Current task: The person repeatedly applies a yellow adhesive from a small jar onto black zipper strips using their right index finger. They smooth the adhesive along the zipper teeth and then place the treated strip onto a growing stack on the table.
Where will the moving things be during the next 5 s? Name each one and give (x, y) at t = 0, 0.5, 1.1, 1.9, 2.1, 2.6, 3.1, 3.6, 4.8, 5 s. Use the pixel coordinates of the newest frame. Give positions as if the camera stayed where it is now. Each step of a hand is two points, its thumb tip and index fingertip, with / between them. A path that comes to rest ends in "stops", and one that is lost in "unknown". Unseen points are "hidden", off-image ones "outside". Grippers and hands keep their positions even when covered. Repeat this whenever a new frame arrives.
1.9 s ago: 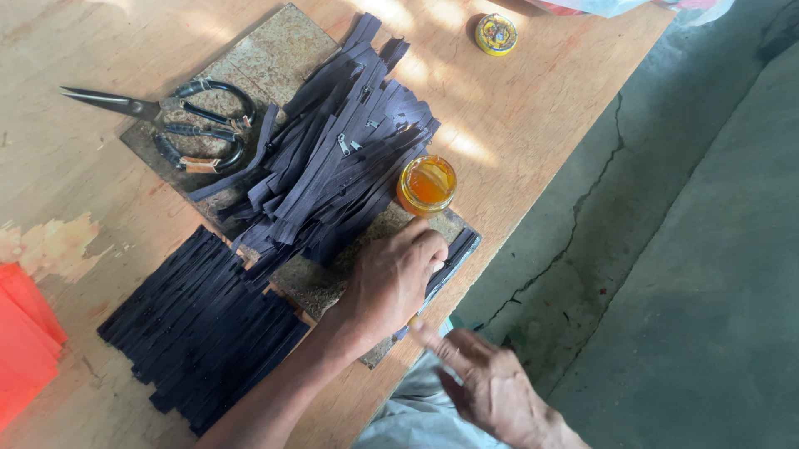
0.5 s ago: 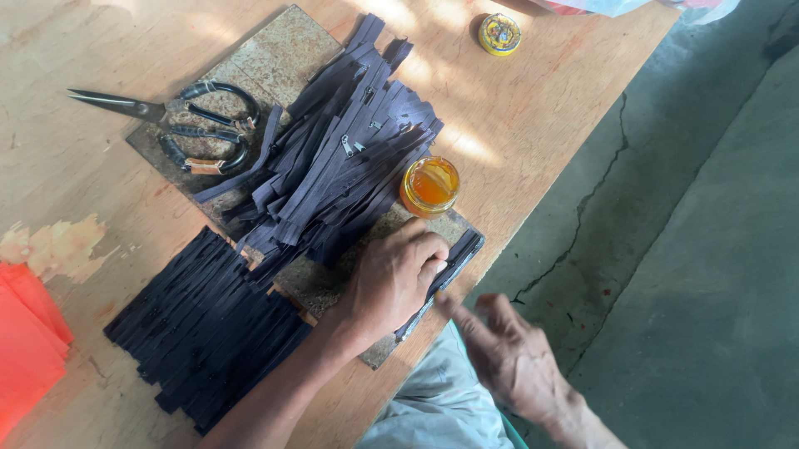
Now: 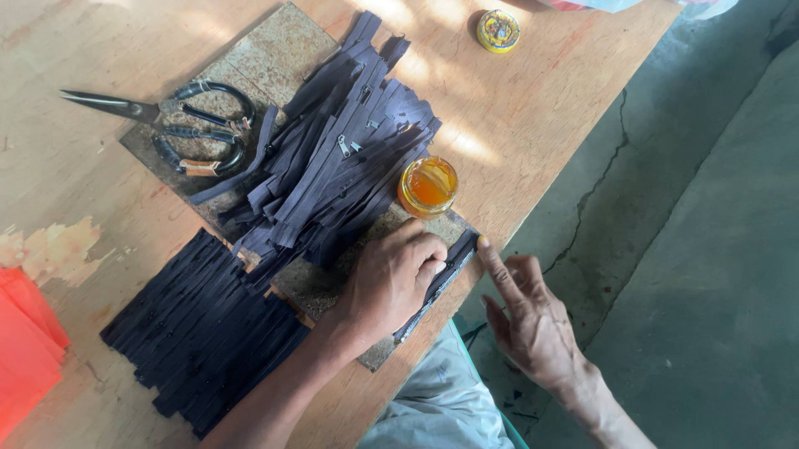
left hand: (442, 259)/(435, 260) (442, 260)/(435, 261) (431, 281)/(439, 258) (414, 304)/(410, 306) (413, 309)/(407, 307) (416, 318)/(410, 306) (414, 320)/(414, 303) stops
right hand: (487, 305)/(485, 243) (482, 347)/(440, 303) (419, 331)/(444, 236) (477, 247)/(506, 197) (486, 248)/(509, 201) (489, 246)/(513, 200) (486, 240)/(514, 196) (482, 240)/(513, 195) (464, 240)/(435, 180) (455, 231)/(417, 187)

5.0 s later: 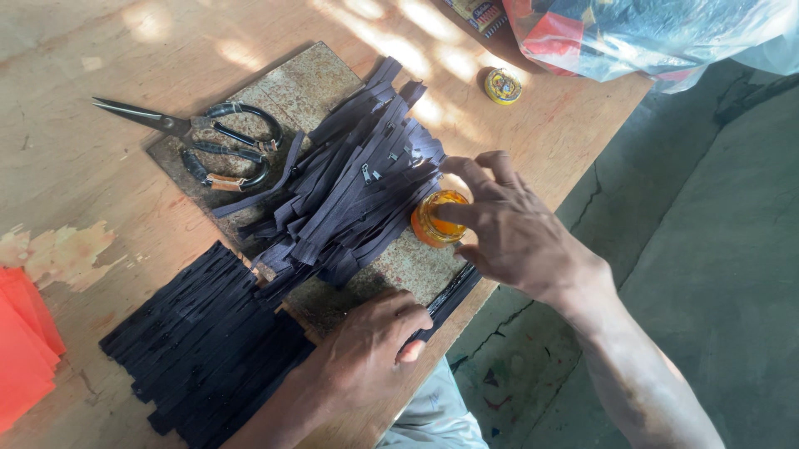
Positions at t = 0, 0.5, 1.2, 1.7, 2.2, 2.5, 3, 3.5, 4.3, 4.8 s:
left hand: (417, 342)/(419, 328) (418, 326)/(421, 319) (408, 322)/(416, 319) stops
right hand: (461, 261)/(428, 217) (475, 264)/(455, 220) (475, 367)/(496, 268) (461, 365)/(482, 271) (442, 402)/(450, 319) (444, 376)/(471, 284) (433, 405)/(421, 343) (443, 395)/(432, 346) (496, 332)/(482, 278) (466, 384)/(440, 339)

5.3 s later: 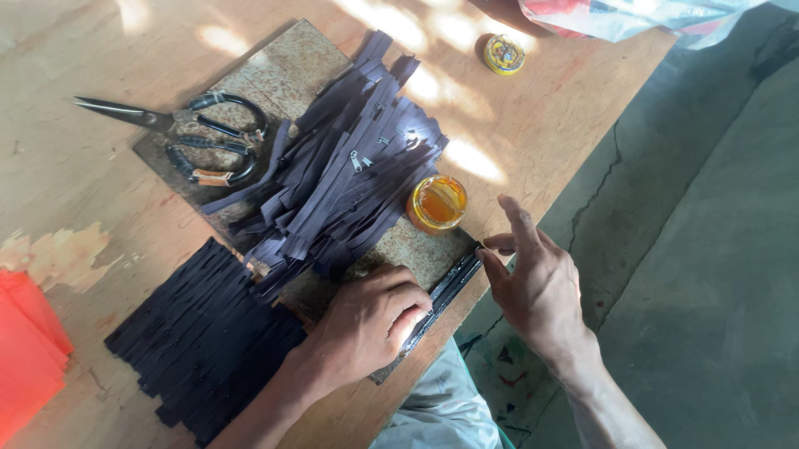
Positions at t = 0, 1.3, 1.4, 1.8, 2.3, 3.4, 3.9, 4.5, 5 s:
black zipper strip: (443, 296) (167, 275) (173, 272) (176, 270) (135, 290) stops
black zipper strip: (343, 167) (343, 167) (343, 167) (343, 167) hidden (338, 161) (330, 164) (435, 303) (442, 284)
left hand: (419, 310)/(420, 307) (149, 327)/(153, 307) (161, 321)/(163, 305) (177, 314)/(177, 304) (178, 313)/(172, 310) (373, 193)/(371, 161) (351, 157)/(344, 155) (451, 287)/(453, 281) (466, 278)/(464, 271)
right hand: (482, 254)/(505, 199) (245, 227)/(226, 158) (248, 224)/(231, 157) (254, 225)/(210, 164) (243, 213)/(193, 161) (458, 197)/(465, 132) (565, 209)/(577, 162) (524, 276)/(535, 228) (510, 287)/(524, 239)

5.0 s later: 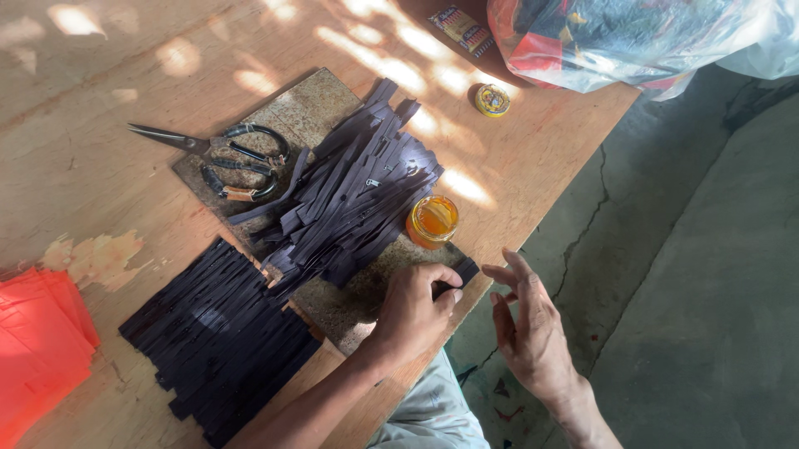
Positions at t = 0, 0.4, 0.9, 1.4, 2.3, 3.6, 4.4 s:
black zipper strip: (437, 292) (435, 308) stops
left hand: (459, 291)/(458, 285) (441, 311)/(432, 302) (423, 325)/(402, 308) (425, 328)/(406, 312) (451, 302)/(463, 273) (440, 288)/(452, 276) (440, 286)/(446, 279)
right hand: (499, 300)/(510, 254) (489, 285)/(502, 237) (470, 282)/(498, 232) (468, 288)/(495, 233) (464, 265)/(434, 219) (503, 327)/(526, 243) (464, 358)/(480, 273)

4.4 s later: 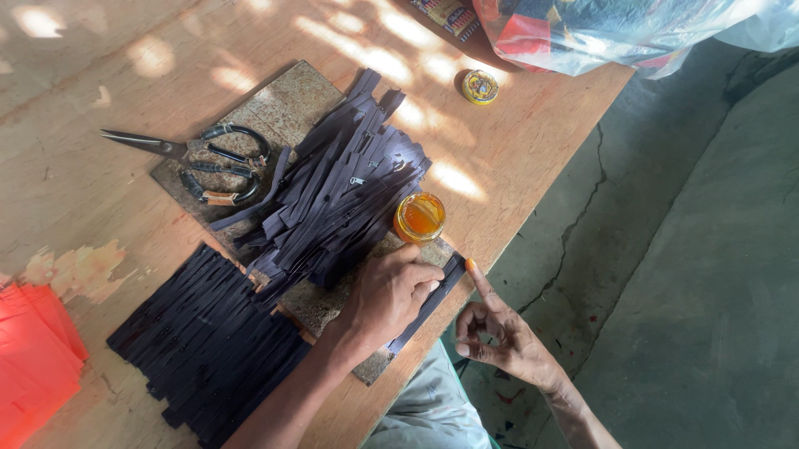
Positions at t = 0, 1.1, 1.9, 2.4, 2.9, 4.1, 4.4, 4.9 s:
left hand: (432, 282)/(438, 274) (433, 277)/(426, 283) (421, 279)/(433, 273) (422, 278)/(430, 268) (422, 282)/(434, 262) (414, 288)/(427, 269) (386, 317)/(394, 307) (400, 324)/(400, 322)
right hand: (460, 352)/(474, 266) (431, 387)/(419, 328) (435, 389)/(404, 351) (474, 342)/(458, 291) (464, 352)/(441, 308) (418, 325)/(441, 260) (477, 283)/(499, 237) (477, 267)/(505, 229)

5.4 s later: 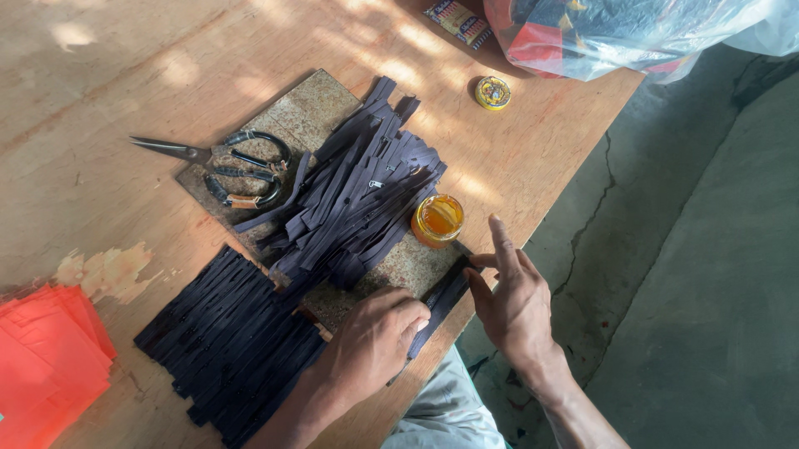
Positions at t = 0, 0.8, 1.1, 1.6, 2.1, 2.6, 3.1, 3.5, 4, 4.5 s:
left hand: (420, 323)/(420, 322) (427, 337)/(423, 325) (423, 340)/(420, 329) (422, 341)/(420, 328) (421, 343)/(420, 326) (426, 332)/(424, 325) (427, 328)/(427, 324) (426, 321)/(425, 319) (419, 319)/(419, 318) (418, 321)/(418, 320)
right hand: (469, 276)/(498, 215) (483, 266)/(515, 212) (485, 267)/(519, 214) (482, 270)/(517, 219) (505, 246)/(535, 188) (466, 259)/(439, 217) (473, 255)/(447, 217) (469, 262)/(450, 227) (493, 343)/(509, 261) (468, 362)/(485, 268)

